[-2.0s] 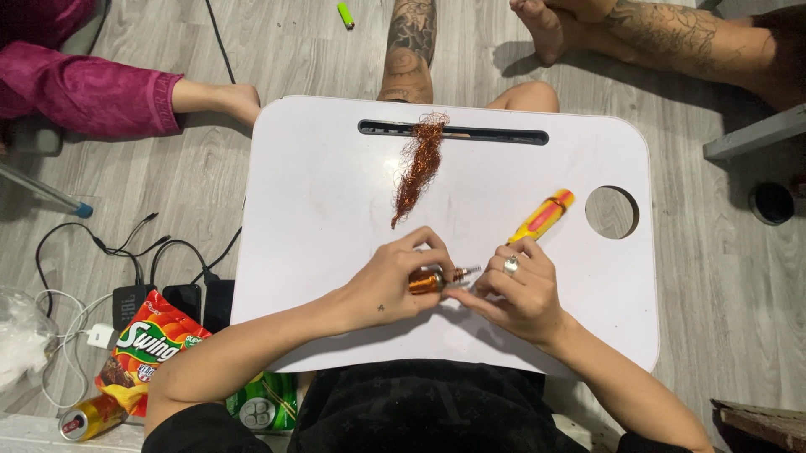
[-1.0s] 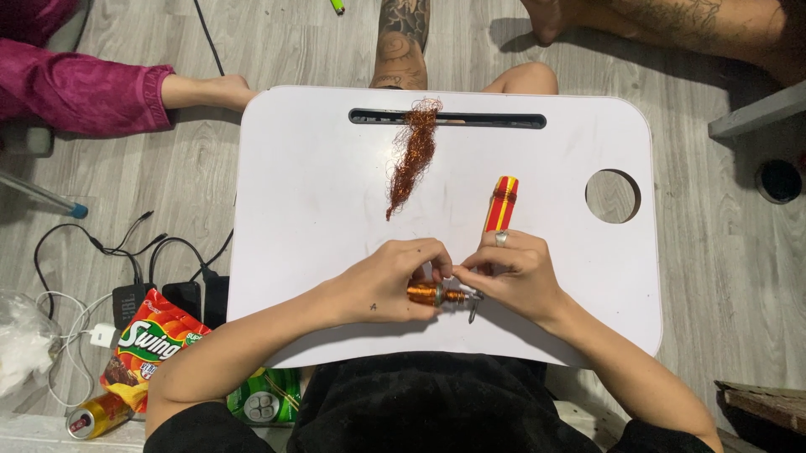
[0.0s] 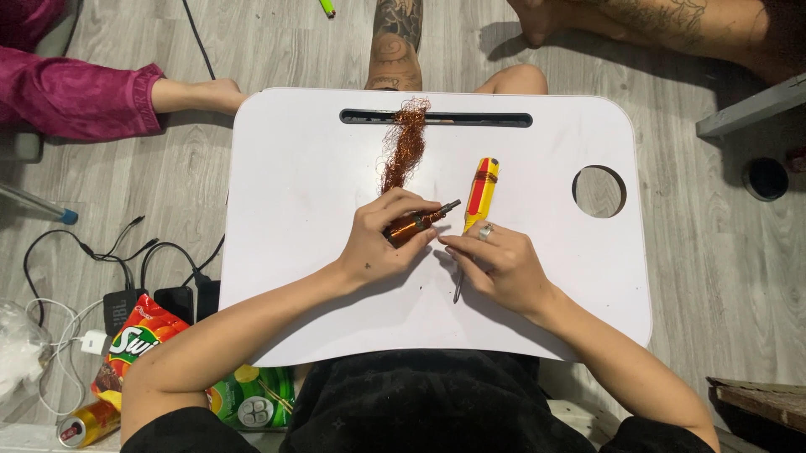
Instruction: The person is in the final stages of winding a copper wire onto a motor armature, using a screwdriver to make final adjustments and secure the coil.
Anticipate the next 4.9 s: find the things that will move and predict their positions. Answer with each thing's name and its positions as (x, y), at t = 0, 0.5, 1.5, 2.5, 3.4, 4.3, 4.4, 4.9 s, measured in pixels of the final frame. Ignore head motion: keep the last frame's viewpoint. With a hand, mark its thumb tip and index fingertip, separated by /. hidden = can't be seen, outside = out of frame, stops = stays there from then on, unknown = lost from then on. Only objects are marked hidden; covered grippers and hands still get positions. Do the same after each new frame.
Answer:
copper-wound motor armature: (416, 224) (413, 226) (418, 219) (422, 246) (427, 252) (426, 284) (425, 283) (424, 266)
yellow and red screwdriver: (475, 218) (477, 214) (479, 210) (481, 204) (466, 220) (461, 240) (464, 244) (455, 245)
left hand: (435, 231)/(442, 204) (439, 233)/(439, 207) (435, 227)/(435, 209) (441, 257)/(440, 241) (440, 258)/(430, 248) (441, 298)/(443, 288) (438, 298)/(438, 288) (444, 272)/(435, 262)
right hand: (453, 248)/(446, 243) (450, 245)/(444, 241) (448, 246)/(440, 239) (450, 241)/(445, 234) (448, 252)/(449, 251) (445, 274)/(460, 273) (448, 273)/(472, 277) (447, 285)/(453, 285)

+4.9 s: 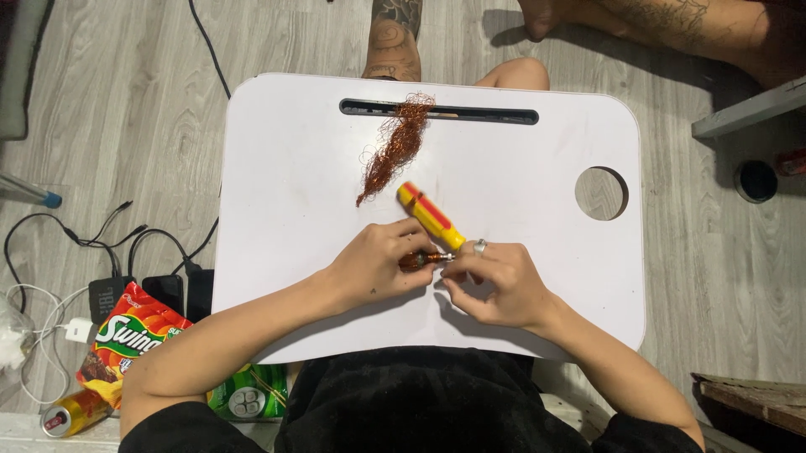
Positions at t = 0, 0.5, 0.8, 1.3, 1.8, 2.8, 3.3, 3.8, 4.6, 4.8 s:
copper-wound motor armature: (421, 259) (424, 264) (421, 268) (414, 252) (417, 270) (423, 270) (411, 231) (430, 282) (418, 269) (434, 288)
yellow and red screwdriver: (453, 239) (445, 232) (462, 231) (453, 242) (454, 222) (504, 233) (507, 260) (524, 254) stops
left hand: (441, 266)/(432, 256) (442, 273)/(445, 258) (433, 279)/(435, 267) (433, 259)/(426, 250) (434, 284)/(437, 272) (431, 270)/(427, 269) (427, 237)/(434, 217) (443, 295)/(447, 282) (439, 285)/(449, 259) (448, 304)/(436, 282)
right hand: (444, 279)/(450, 279) (452, 260)/(444, 259) (447, 256)/(469, 260) (440, 276)/(444, 277) (443, 258)/(443, 261) (445, 263)/(464, 272) (444, 264)/(434, 246) (459, 246)/(465, 243) (458, 268)/(452, 261) (457, 250)/(463, 248)

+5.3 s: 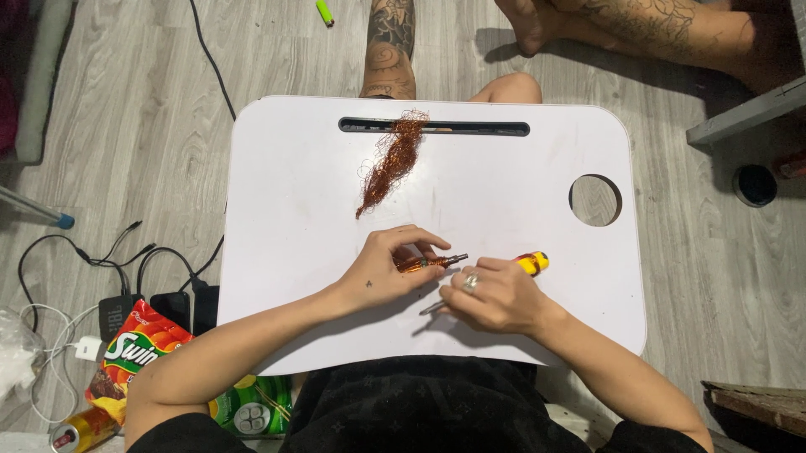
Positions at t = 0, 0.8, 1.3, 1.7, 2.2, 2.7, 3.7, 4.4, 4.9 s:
copper-wound motor armature: (424, 263) (426, 275) (430, 270) (422, 240) stops
yellow and red screwdriver: (504, 277) (530, 256) (515, 269) (519, 259) (514, 250) stops
left hand: (441, 269)/(445, 248) (444, 287)/(452, 265) (449, 280)/(448, 266) (428, 240)/(441, 232) (431, 235)/(440, 226) stops
right hand: (443, 301)/(445, 295) (465, 266)/(455, 259) (460, 258)/(456, 257) (456, 275)/(442, 265) (457, 272)/(436, 259) stops

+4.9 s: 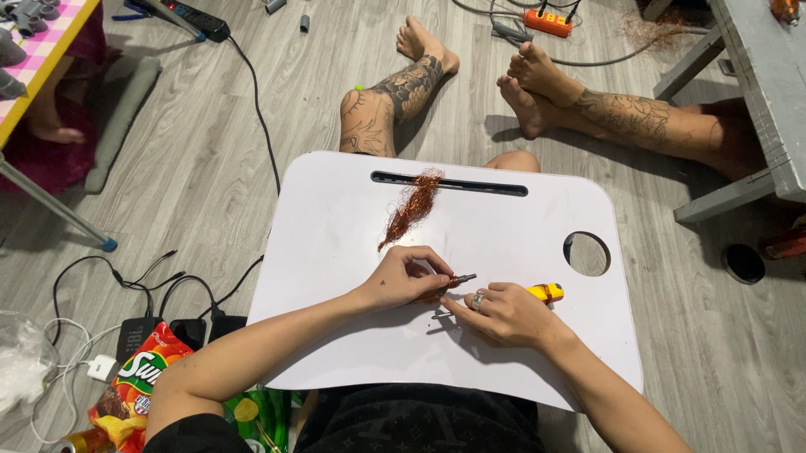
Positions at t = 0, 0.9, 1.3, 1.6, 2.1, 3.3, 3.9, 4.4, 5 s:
copper-wound motor armature: (438, 286) (440, 284) (439, 284) (439, 284) (435, 274) (438, 288) (436, 283) (449, 315) (441, 299)
left hand: (447, 280)/(452, 273) (453, 293)/(453, 277) (452, 298)/(454, 278) (451, 300)/(454, 278) (446, 282)/(449, 266) (454, 296)/(457, 280) (449, 302)/(457, 273) (457, 322)/(467, 310) (458, 310)/(462, 293)
right hand: (466, 315)/(449, 305) (466, 319)/(453, 309) (465, 319)/(454, 310) (464, 319)/(453, 310) (468, 310)/(456, 299) (465, 307)/(459, 305) (470, 317)/(457, 305) (471, 287)/(466, 281) (471, 296)/(468, 294)

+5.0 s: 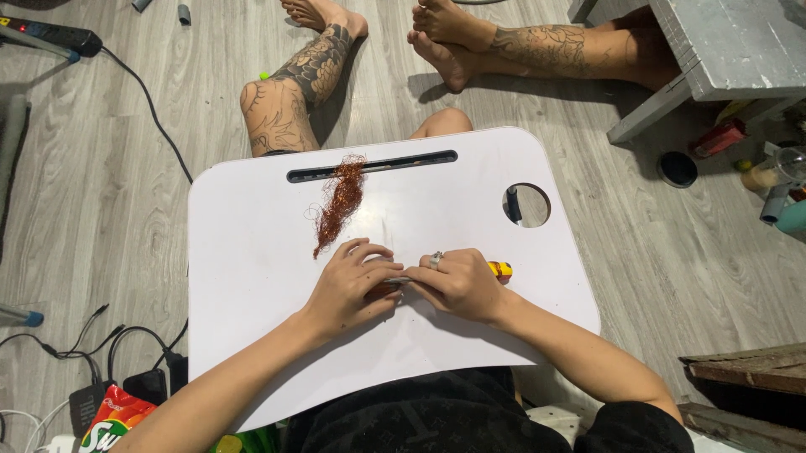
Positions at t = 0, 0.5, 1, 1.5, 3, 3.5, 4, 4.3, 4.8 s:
copper-wound motor armature: (383, 287) (381, 277) (384, 276) (376, 254) (389, 270) (407, 292) (395, 287) (384, 277) (371, 259)
yellow and red screwdriver: (469, 273) (468, 274) (465, 274) (456, 274) (455, 261) (458, 263) (452, 269) (453, 271) (447, 277)
left hand: (402, 293)/(403, 275) (396, 287)/(399, 266) (399, 285)/(397, 260) (389, 267)/(388, 236) (400, 285)/(395, 255) (415, 306)/(411, 278) (410, 295)/(402, 273) (401, 284)/(409, 265) (387, 271)/(385, 244)
right hand: (410, 277)/(408, 275) (409, 282)/(407, 280) (404, 289)/(402, 281) (404, 292)/(396, 287) (409, 274)/(405, 274) (407, 261)/(406, 261) (410, 272)/(413, 270) (405, 278)/(409, 282) (400, 287)/(400, 287)

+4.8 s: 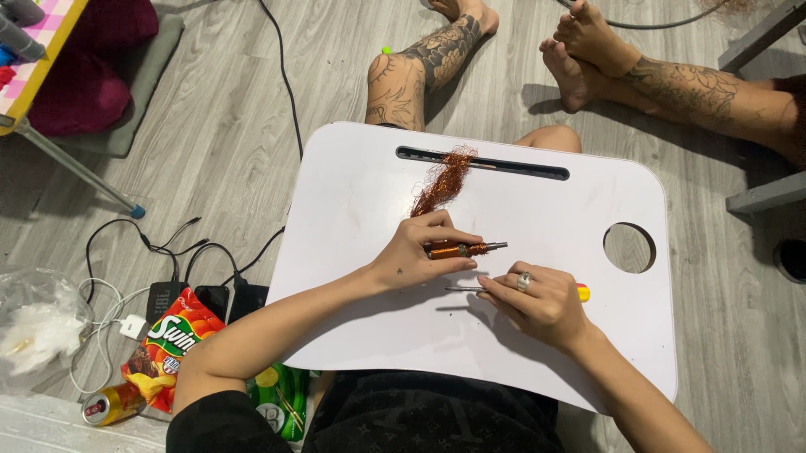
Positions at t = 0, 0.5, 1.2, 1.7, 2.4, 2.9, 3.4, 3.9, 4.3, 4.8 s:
copper-wound motor armature: (461, 250) (468, 283) (461, 284) (461, 251) (450, 239) (465, 305) (466, 282) (458, 259) (458, 267) (475, 302)
yellow and red screwdriver: (539, 292) (553, 291) (543, 292) (542, 295) (533, 302) (549, 297) (525, 293) (531, 300) (523, 296) (527, 288)
left hand: (473, 266)/(480, 240) (477, 300)/(487, 278) (478, 296)/(489, 275) (471, 264)/(479, 244) (461, 248)/(467, 223) (468, 324)/(485, 304) (473, 295)/(488, 273) (468, 271)/(477, 253) (467, 281)/(478, 262) (477, 315)/(493, 300)
right hand: (487, 286)/(485, 286) (498, 276)/(491, 274) (492, 278)/(494, 283) (488, 287)/(486, 289) (482, 295)/(471, 284) (493, 280)/(490, 269) (487, 281)/(494, 278) (480, 299)/(469, 297) (490, 298)/(498, 283) (498, 285)/(492, 280)

